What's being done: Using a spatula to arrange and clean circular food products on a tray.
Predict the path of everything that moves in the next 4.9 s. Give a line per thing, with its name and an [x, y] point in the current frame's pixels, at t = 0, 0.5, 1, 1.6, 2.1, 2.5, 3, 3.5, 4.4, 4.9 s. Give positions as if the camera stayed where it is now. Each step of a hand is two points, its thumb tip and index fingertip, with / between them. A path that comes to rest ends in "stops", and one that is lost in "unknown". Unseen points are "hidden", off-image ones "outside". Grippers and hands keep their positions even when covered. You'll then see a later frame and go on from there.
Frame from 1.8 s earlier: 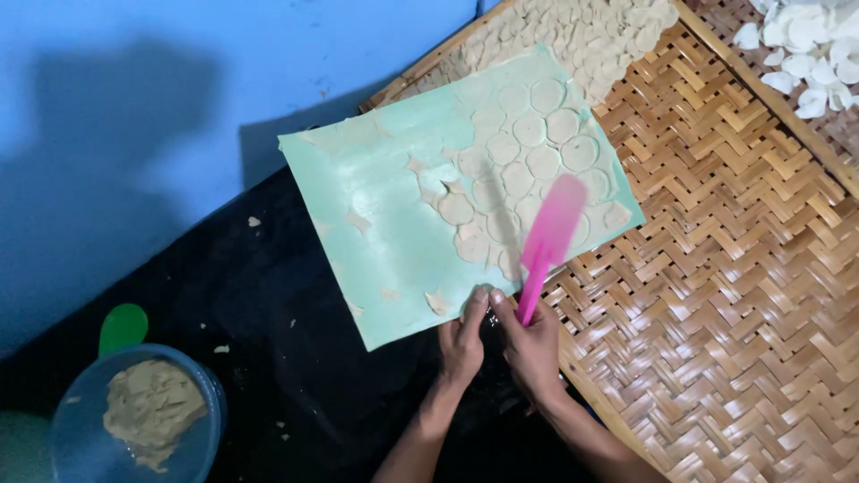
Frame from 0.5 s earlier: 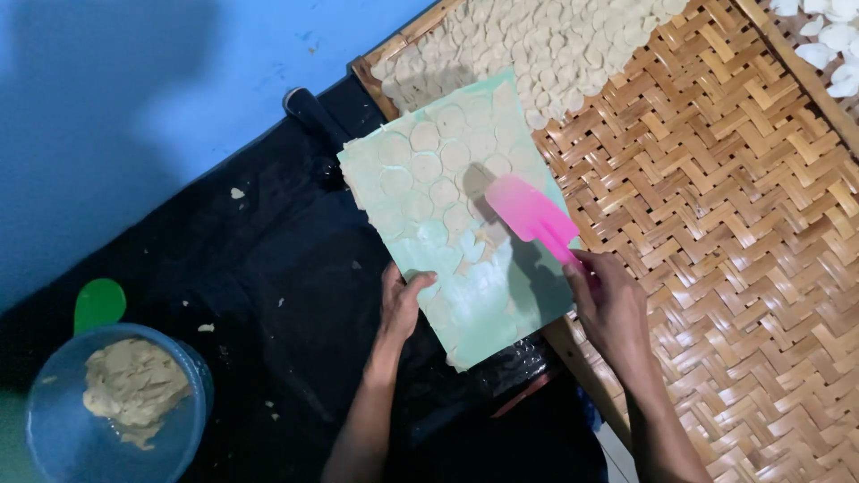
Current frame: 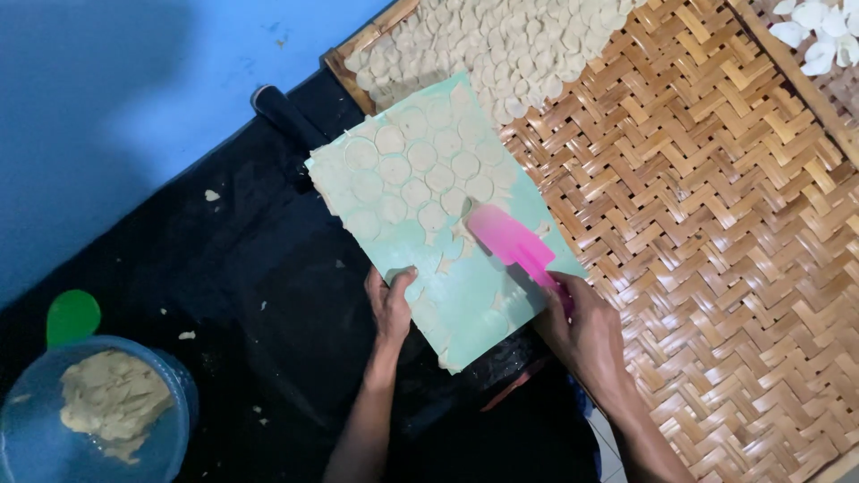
pink spatula: [523, 252] [501, 274] [561, 232] [551, 233] [547, 233] [543, 248] [552, 228] [574, 233] [558, 236] [583, 215]
round dough disc: [477, 228] [477, 228] [477, 228] [477, 228] [477, 228] [477, 228] [477, 228] [477, 228] [516, 220] [551, 197]
right hand: [548, 292]/[556, 274] [531, 306]/[531, 286] [586, 273]/[593, 255] [577, 269]/[581, 252] [572, 267]/[576, 249] [585, 282]/[581, 263] [578, 261]/[584, 247] [596, 268]/[604, 252] [586, 273]/[584, 258] [609, 254]/[600, 249]

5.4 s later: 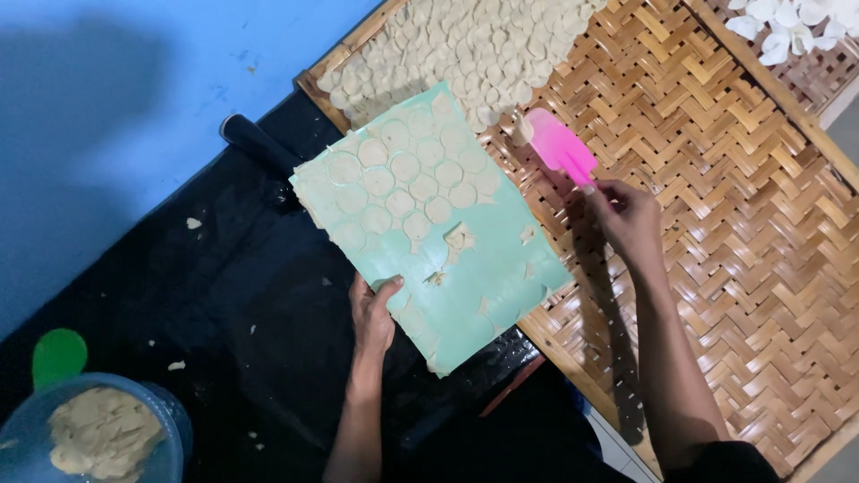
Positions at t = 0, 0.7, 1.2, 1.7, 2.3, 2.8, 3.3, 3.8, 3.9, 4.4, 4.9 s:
pink spatula: [569, 156] [591, 135] [522, 232] [522, 263] [512, 284] [511, 225] [496, 222] [499, 229] [515, 218] [572, 130] [589, 123]
round dough disc: [438, 211] [438, 211] [438, 211] [438, 211] [438, 211] [438, 211] [438, 211] [445, 215] [459, 203] [537, 95] hidden
right hand: [589, 190]/[592, 187] [603, 180]/[611, 159] [551, 261]/[552, 243] [562, 285]/[559, 266] [552, 298]/[546, 284] [542, 259]/[542, 244] [519, 251]/[524, 237] [531, 263]/[529, 250] [547, 253]/[543, 239] [584, 164]/[592, 158] [604, 163]/[613, 145]

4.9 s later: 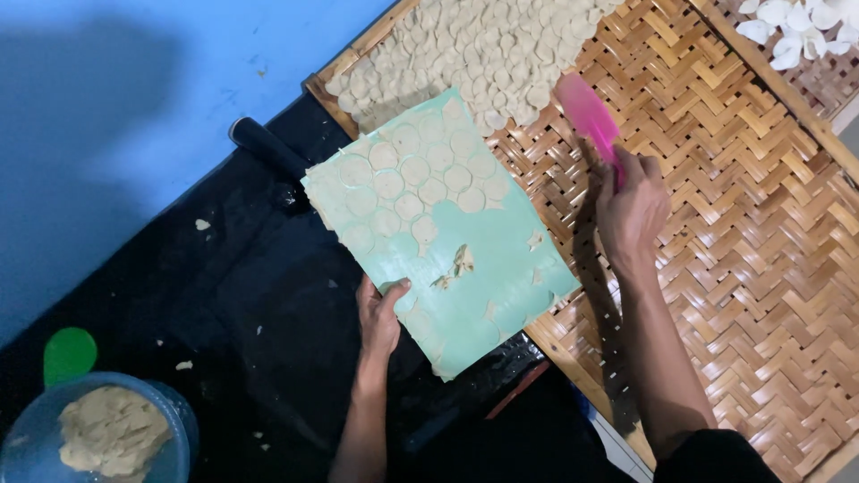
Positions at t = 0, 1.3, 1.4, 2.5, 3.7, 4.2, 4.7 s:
pink spatula: [596, 126] [486, 234] [487, 234] [599, 115] [527, 213] [529, 214] [603, 124]
round dough disc: [471, 200] [471, 200] [471, 200] [471, 200] [471, 200] [478, 193] [569, 90]
right hand: [611, 166]/[619, 148] [518, 265]/[516, 257] [522, 265]/[518, 256] [613, 159]/[622, 139] [555, 245]/[559, 229] [561, 251]/[558, 237] [614, 163]/[618, 158]

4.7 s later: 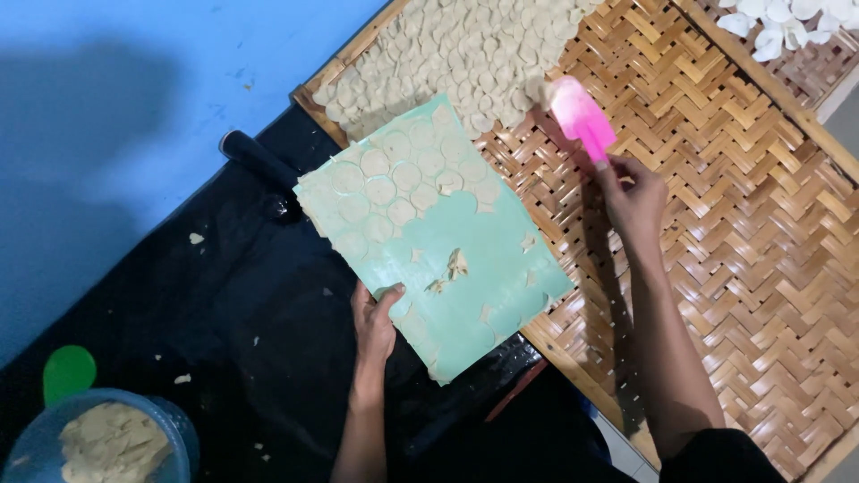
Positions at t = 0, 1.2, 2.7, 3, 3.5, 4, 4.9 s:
pink spatula: [588, 126] [555, 209] [532, 223] [510, 244] [470, 265] [471, 262] [597, 123]
round dough disc: [487, 192] [487, 192] [485, 208] [462, 236] [415, 266] [413, 267] [558, 89]
right hand: [600, 164]/[604, 158] [576, 240]/[584, 228] [568, 259]/[559, 250] [554, 270]/[543, 263] [513, 286]/[508, 278] [505, 284]/[506, 277] [609, 164]/[618, 156]

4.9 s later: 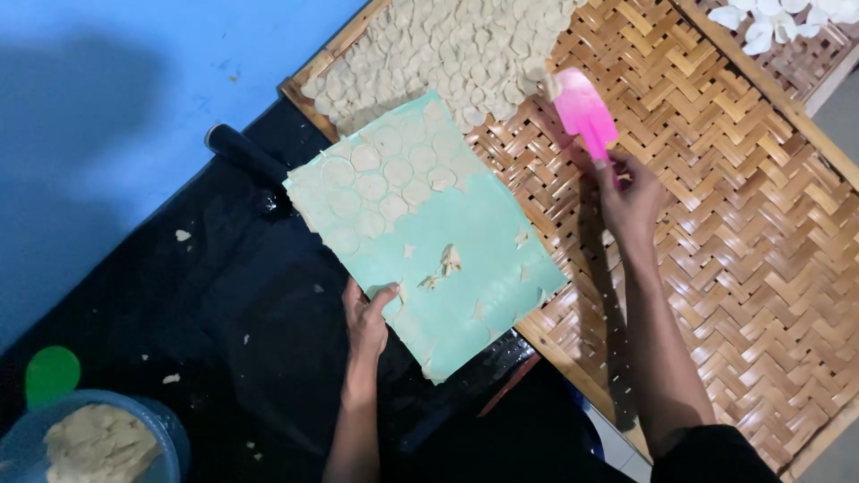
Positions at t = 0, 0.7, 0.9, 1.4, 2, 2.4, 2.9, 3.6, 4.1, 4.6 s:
pink spatula: [589, 121] [592, 86] [588, 102] [487, 209] [476, 205] [472, 205] [466, 239] [461, 250] [466, 238] [453, 245]
round dough disc: [416, 192] [416, 192] [416, 192] [416, 192] [416, 192] [415, 195] [410, 232] [402, 256] stops
right hand: [601, 162]/[610, 154] [608, 133]/[613, 110] [599, 150]/[605, 131] [513, 244]/[518, 226] [500, 236]/[506, 220] [499, 235]/[501, 222] [508, 265]/[502, 257] [499, 274]/[495, 265] [506, 268]/[504, 258] [499, 271]/[489, 250]

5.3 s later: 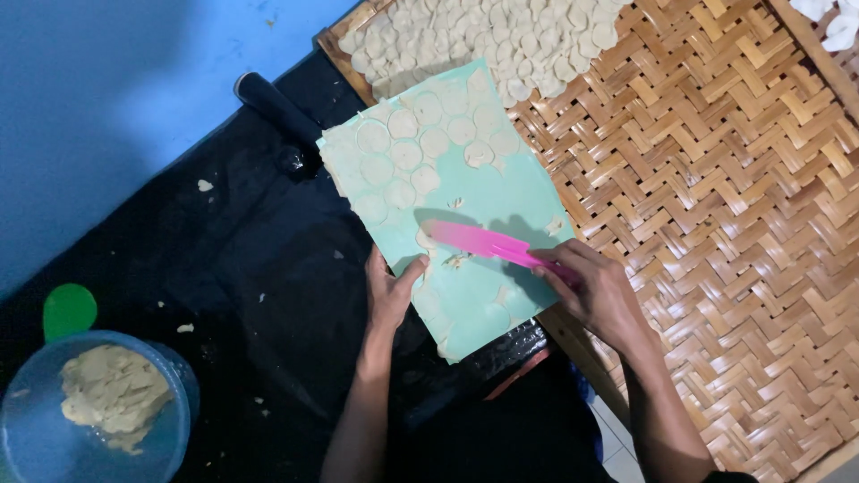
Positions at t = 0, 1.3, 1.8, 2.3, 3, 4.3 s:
pink spatula: [494, 247] [497, 241] [521, 216] [662, 66] [671, 74] [484, 276]
round dough disc: [427, 237] [430, 235] [465, 196] [633, 19] hidden hidden
left hand: [425, 261]/[409, 233] [426, 263]/[408, 229] [427, 263]/[411, 234] [424, 263]/[411, 235] [422, 262]/[409, 233] [394, 246]/[398, 225]
right hand: [540, 272]/[540, 256] [533, 269]/[532, 256] [552, 257]/[551, 248] [664, 110]/[678, 96] [664, 139]/[681, 112] [524, 306]/[521, 283]

